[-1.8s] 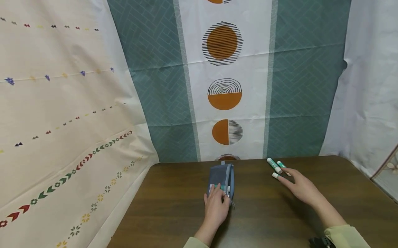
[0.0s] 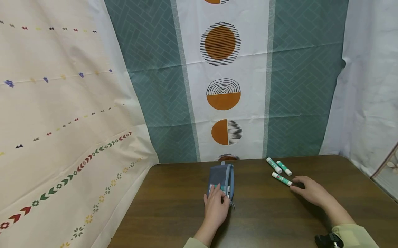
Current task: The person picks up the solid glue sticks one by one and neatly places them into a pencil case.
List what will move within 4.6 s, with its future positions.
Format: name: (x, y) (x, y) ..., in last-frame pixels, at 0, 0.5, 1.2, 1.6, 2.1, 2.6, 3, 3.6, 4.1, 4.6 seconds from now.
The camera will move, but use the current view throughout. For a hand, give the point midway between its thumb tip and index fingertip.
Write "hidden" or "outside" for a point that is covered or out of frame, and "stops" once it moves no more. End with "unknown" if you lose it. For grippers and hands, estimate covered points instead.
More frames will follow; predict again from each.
green and white glue stick: (282, 179) (282, 179) (282, 179) (281, 179) (281, 179) (279, 177) (273, 177) (256, 178) (243, 179) (235, 181)
right hand: (291, 184) (290, 186) (290, 185) (289, 185) (290, 184) (288, 181) (281, 181) (263, 182) (251, 182) (242, 182)

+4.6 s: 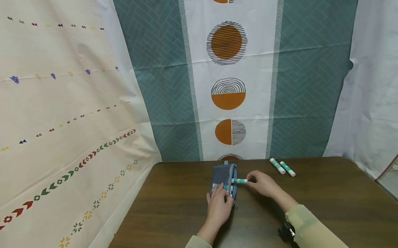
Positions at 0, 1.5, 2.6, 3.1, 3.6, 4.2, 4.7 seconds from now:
green and white glue stick: (238, 180) (225, 183) stops
right hand: (245, 182) (231, 185) (232, 183) (234, 181) (241, 177) (257, 172) (273, 170)

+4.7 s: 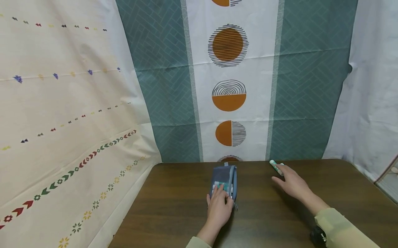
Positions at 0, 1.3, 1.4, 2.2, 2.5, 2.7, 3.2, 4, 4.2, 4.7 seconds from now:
green and white glue stick: (287, 170) (287, 170) (287, 170) (288, 170) (288, 169) (288, 170) (288, 169) (287, 167) (284, 166) (271, 166)
right hand: (273, 172) (292, 175) (292, 175) (294, 178) (294, 178) (294, 178) (296, 176) (296, 172) (292, 171) (278, 171)

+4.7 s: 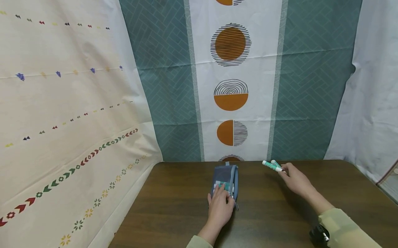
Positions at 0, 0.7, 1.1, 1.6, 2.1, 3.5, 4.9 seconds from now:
green and white glue stick: (272, 166) (254, 175) (247, 178) (239, 180) (233, 179) (225, 180) (225, 180)
right hand: (280, 171) (261, 179) (254, 182) (245, 183) (238, 181) (232, 182) (233, 182)

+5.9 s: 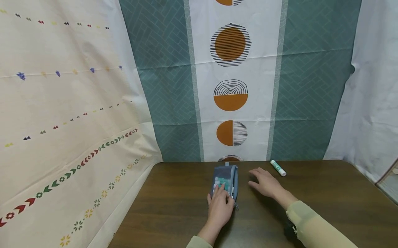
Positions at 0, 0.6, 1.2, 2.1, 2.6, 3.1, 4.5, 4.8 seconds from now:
green and white glue stick: (278, 168) (278, 168) (278, 168) (278, 168) (279, 168) (278, 168) (264, 169) (257, 171)
right hand: (248, 179) (262, 172) (280, 171) (283, 173) (284, 175) (284, 175) (271, 174) (264, 175)

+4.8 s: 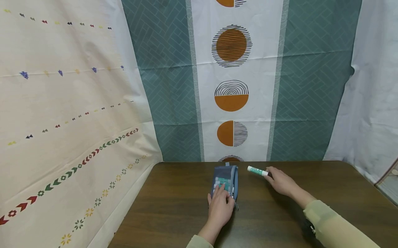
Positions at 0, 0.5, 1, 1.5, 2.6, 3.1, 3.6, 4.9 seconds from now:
green and white glue stick: (257, 171) (249, 176) (241, 177) (236, 177) (229, 177) (229, 177) (227, 176) (225, 176)
right hand: (264, 176) (255, 179) (246, 180) (241, 180) (235, 179) (237, 179) (234, 179) (234, 179)

